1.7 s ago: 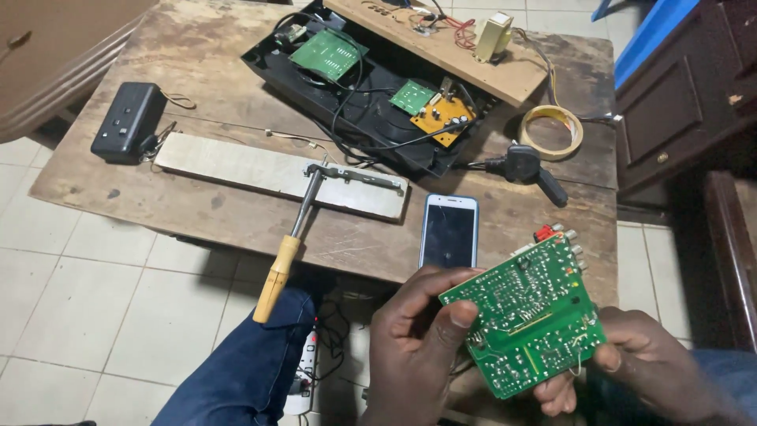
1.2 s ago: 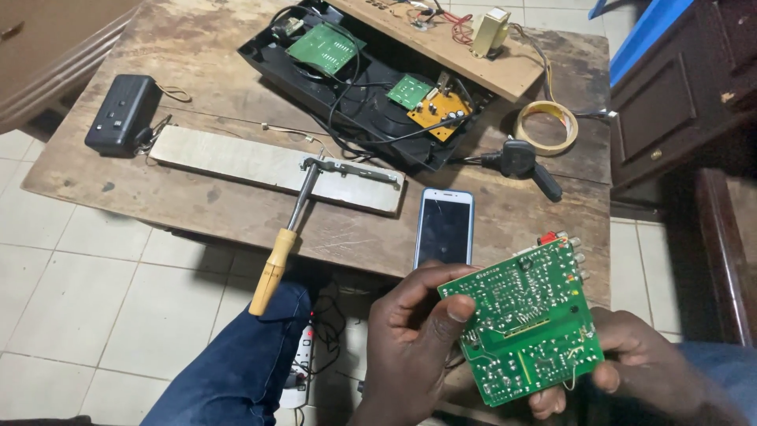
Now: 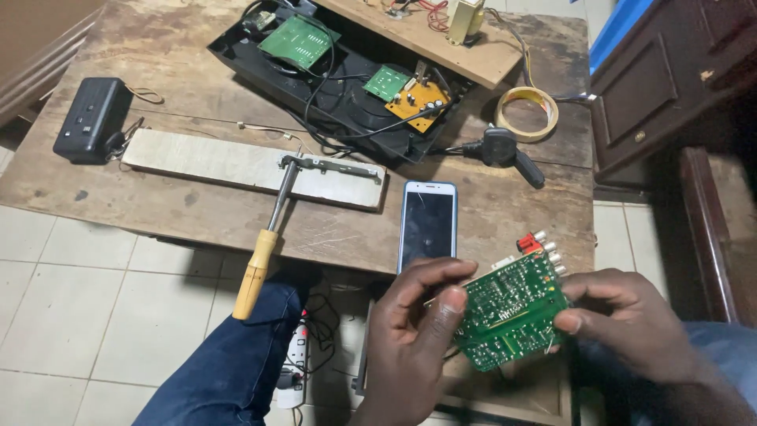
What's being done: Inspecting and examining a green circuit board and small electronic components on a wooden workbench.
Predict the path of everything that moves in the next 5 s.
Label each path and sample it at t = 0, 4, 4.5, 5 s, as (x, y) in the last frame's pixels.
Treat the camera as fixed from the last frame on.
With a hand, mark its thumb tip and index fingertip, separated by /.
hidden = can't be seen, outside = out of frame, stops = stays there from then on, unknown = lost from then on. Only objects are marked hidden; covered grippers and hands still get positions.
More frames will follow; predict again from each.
green circuit board with heatsink: (506, 310) (526, 245) stops
right hand: (556, 317)/(547, 316) outside (584, 271)/(578, 260) (580, 225)/(576, 207)

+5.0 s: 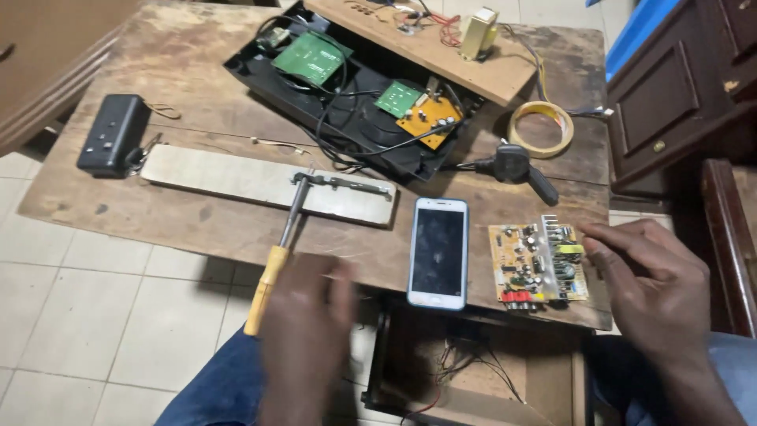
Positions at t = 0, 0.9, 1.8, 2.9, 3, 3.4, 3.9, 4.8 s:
green circuit board with heatsink: (537, 264) (534, 258) (547, 269) (536, 355) (538, 356) (521, 349) (525, 347) (534, 357)
left hand: (349, 270)/(337, 269) (537, 389)/(533, 353) (532, 364)/(500, 305) (589, 418)/(505, 324) (577, 415)/(504, 324) (549, 415)/(498, 312) (556, 411)/(518, 325) outside/(537, 334)
right hand: (589, 243)/(585, 224) (554, 241)/(555, 237) (580, 257)/(579, 260) (535, 306)/(520, 310) (541, 313)/(527, 310) (546, 313)/(539, 321) (588, 306)/(589, 304) (572, 320)/(574, 316)

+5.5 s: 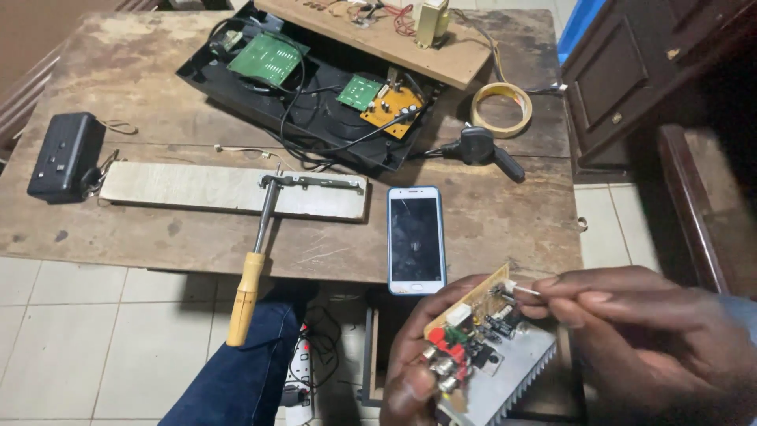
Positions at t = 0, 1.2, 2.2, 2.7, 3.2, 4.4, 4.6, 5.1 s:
green circuit board with heatsink: (485, 349) (466, 355) (479, 337) (503, 329) (532, 302) (541, 282) (547, 292) (531, 316)
yellow-headed pin: (529, 291) (502, 310) hidden hidden hidden (581, 256) (583, 257) (590, 261)
left hand: (426, 369)/(475, 291) (392, 380)/(458, 304) (516, 394)/(477, 291) (545, 384)/(497, 296) (576, 339)/(538, 275) (574, 330)/(545, 260) (575, 336)/(539, 257) (464, 300)/(528, 259)
right hand: (560, 302)/(563, 297) (547, 351)/(503, 321) (498, 294)/(493, 289) (518, 297)/(511, 292) (546, 273)/(540, 273) (572, 267)/(583, 248) (582, 256)/(593, 250) (566, 266)/(596, 253)

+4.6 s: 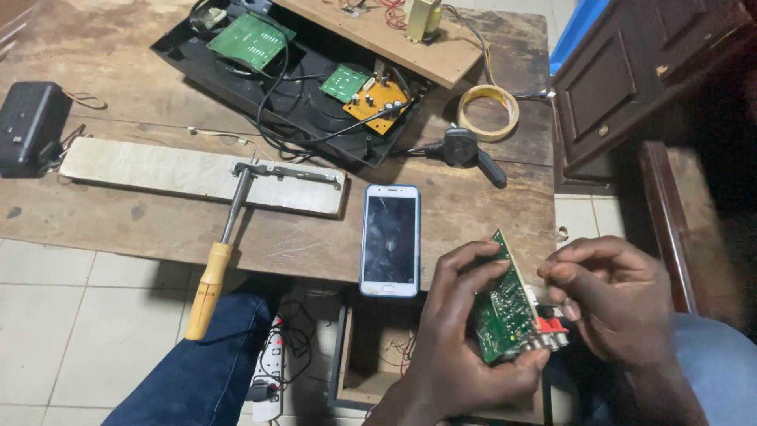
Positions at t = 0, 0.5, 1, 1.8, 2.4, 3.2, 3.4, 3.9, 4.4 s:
green circuit board with heatsink: (512, 303) (496, 326) (484, 326) (481, 331) (473, 330) (495, 317) (491, 315) (477, 299) (508, 289)
yellow-headed pin: (555, 269) (560, 273) (548, 285) (526, 307) (519, 306) (508, 270) (506, 263) (489, 253) (529, 241)
left hand: (537, 350)/(507, 266) (429, 306)/(498, 267) (404, 304)/(469, 282) (407, 319)/(477, 274) (414, 329)/(477, 273) (534, 371)/(486, 285) (532, 356)/(485, 287) (512, 341)/(480, 278) (508, 332)/(479, 272)
right hand: (554, 267)/(565, 262) (536, 277)/(566, 265) (550, 273)/(544, 252) (544, 321)/(535, 313) (539, 329)/(528, 308) (515, 268)/(513, 260) (521, 271)/(512, 260) (487, 320)/(490, 251) (528, 295)/(530, 240)

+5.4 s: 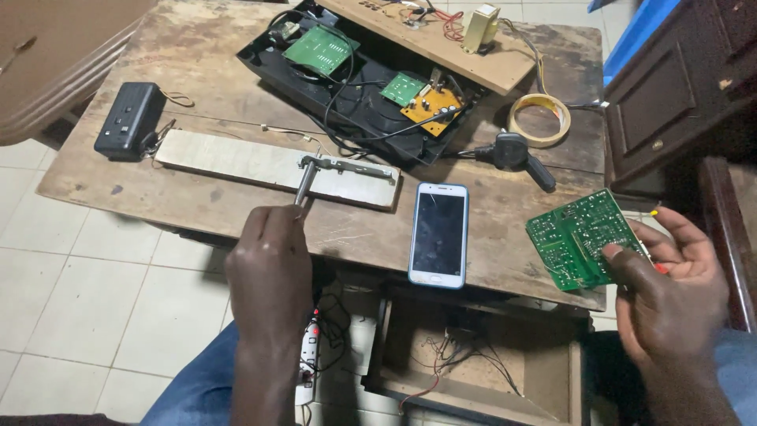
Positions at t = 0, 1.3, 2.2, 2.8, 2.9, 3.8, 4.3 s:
green circuit board with heatsink: (587, 241) (567, 245) (570, 247) (548, 258) (541, 260) (523, 270) (559, 253)
yellow-headed pin: (642, 213) (613, 214) (608, 218) (560, 241) (553, 243) (533, 256) (578, 229)
small white connector: (307, 138) (307, 138) hidden hidden (484, 280) (481, 290) (481, 289)
left hand: (295, 217)/(302, 216) (409, 248)/(432, 235) (302, 125)/(292, 123) (461, 273)/(456, 258) (482, 285)/(478, 272) (481, 296)/(481, 283) (481, 296)/(480, 283)
right hand: (610, 251)/(662, 216) (575, 251)/(631, 209) (571, 253)/(625, 210) (532, 280)/(581, 232) (527, 285)/(575, 236) (516, 293)/(553, 253) (549, 265)/(603, 214)

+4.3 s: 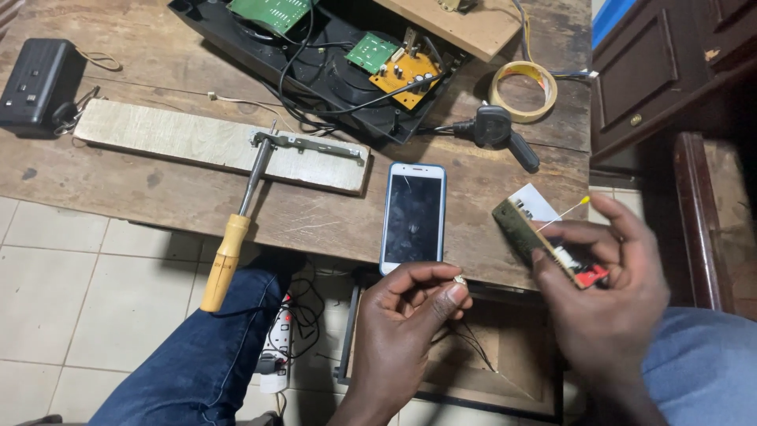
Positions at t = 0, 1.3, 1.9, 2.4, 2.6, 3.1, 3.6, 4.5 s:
green circuit board with heatsink: (544, 239) (503, 342) (507, 348) (509, 346) (507, 342) (508, 342) (509, 339) (503, 329)
yellow-headed pin: (565, 213) (501, 271) (494, 275) (494, 274) (493, 272) (494, 271) (500, 268) (512, 261)
small white connector: (460, 279) hidden hidden hidden hidden hidden hidden (446, 267)
left hand: (460, 288)/(459, 273) (469, 295)/(474, 287) (469, 292)/(475, 291) (468, 291)/(475, 293) (468, 290)/(476, 294) (469, 290)/(476, 294) (478, 296)/(479, 289) (448, 279)/(443, 265)
right hand: (533, 252)/(594, 196) (505, 301)/(482, 245) (528, 338)/(494, 275) (527, 337)/(495, 275) (525, 336)/(495, 273) (527, 336)/(496, 272) (532, 332)/(501, 270) (540, 323)/(510, 264)

